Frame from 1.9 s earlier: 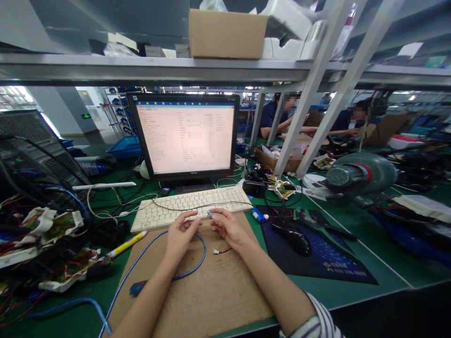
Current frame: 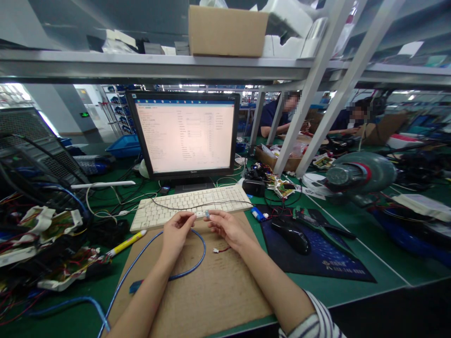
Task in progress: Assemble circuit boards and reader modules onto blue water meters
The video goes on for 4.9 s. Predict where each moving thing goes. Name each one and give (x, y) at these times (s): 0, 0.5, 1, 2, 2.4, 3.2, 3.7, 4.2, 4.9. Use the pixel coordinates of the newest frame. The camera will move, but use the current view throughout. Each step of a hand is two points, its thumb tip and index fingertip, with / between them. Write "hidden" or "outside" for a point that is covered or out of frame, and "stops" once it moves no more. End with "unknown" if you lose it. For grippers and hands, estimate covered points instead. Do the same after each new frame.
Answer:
right hand: (209, 217)/(208, 213) (207, 220)/(205, 217) (208, 218)/(208, 214) (216, 210)/(214, 209) (215, 210)/(214, 212) (216, 210)/(215, 210) (216, 211)/(214, 212) (213, 212)/(212, 213) (213, 214)/(211, 212)

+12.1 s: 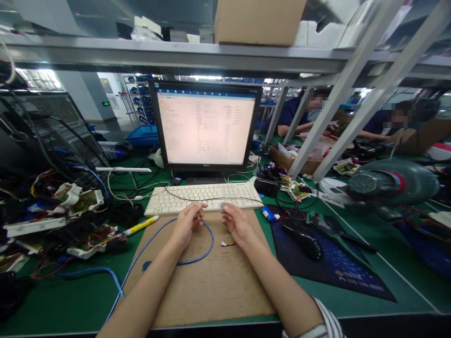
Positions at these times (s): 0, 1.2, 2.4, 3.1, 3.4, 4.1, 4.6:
left hand: (202, 205)/(206, 208) (206, 207)/(206, 207) (214, 216)/(211, 216) (211, 212)/(208, 212) (210, 212)/(207, 212) (210, 210)/(208, 211) (212, 213)/(210, 215)
right hand: (224, 208)/(223, 205) (218, 213)/(220, 206) stops

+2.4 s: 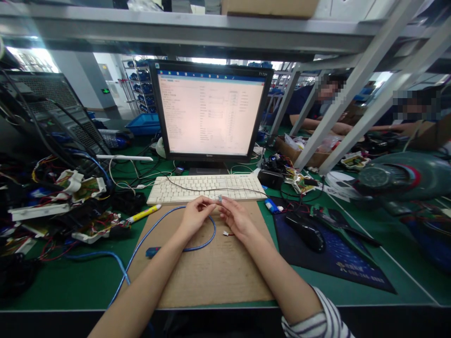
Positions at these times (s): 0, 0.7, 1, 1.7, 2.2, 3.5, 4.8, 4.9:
left hand: (216, 207)/(214, 206) (214, 203)/(211, 203) (213, 202)/(210, 202) (213, 201)/(211, 202) (215, 204)/(213, 206) (213, 201)/(209, 203) (212, 198)/(211, 198) (213, 199)/(214, 199)

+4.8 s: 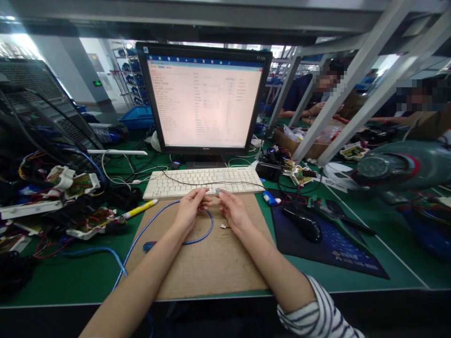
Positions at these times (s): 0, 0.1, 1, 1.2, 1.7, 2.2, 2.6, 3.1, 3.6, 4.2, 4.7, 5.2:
small blue-gray module: (218, 192) (219, 192) (209, 204) (204, 202) (209, 200) (216, 199) (220, 193) stops
right hand: (218, 196)/(219, 192) (220, 195)/(220, 191) (213, 200)/(213, 202) (211, 202)/(213, 206) (208, 206)/(210, 199) (215, 199)/(217, 195) (224, 193)/(222, 194) stops

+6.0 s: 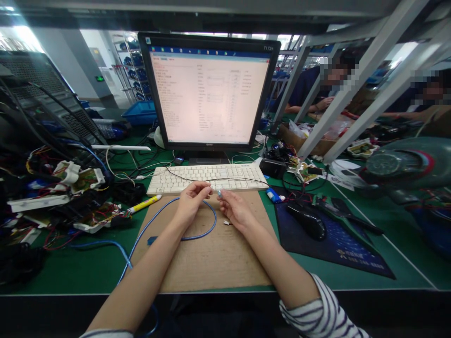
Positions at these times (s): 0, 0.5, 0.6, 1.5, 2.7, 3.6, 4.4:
small blue-gray module: (220, 192) (224, 188) (223, 190) (227, 189) (223, 190) (226, 186) (230, 184)
left hand: (211, 188)/(210, 186) (205, 183)/(208, 184) (210, 186)/(210, 184) (209, 185)/(212, 185) (222, 199)/(219, 191) (211, 189)/(212, 183) (220, 198)/(214, 181)
right hand: (222, 190)/(221, 195) (225, 189)/(225, 189) (224, 190)/(224, 188) (228, 186)/(227, 188) (225, 188)/(225, 188) (229, 186)/(228, 187) (233, 183)/(232, 184)

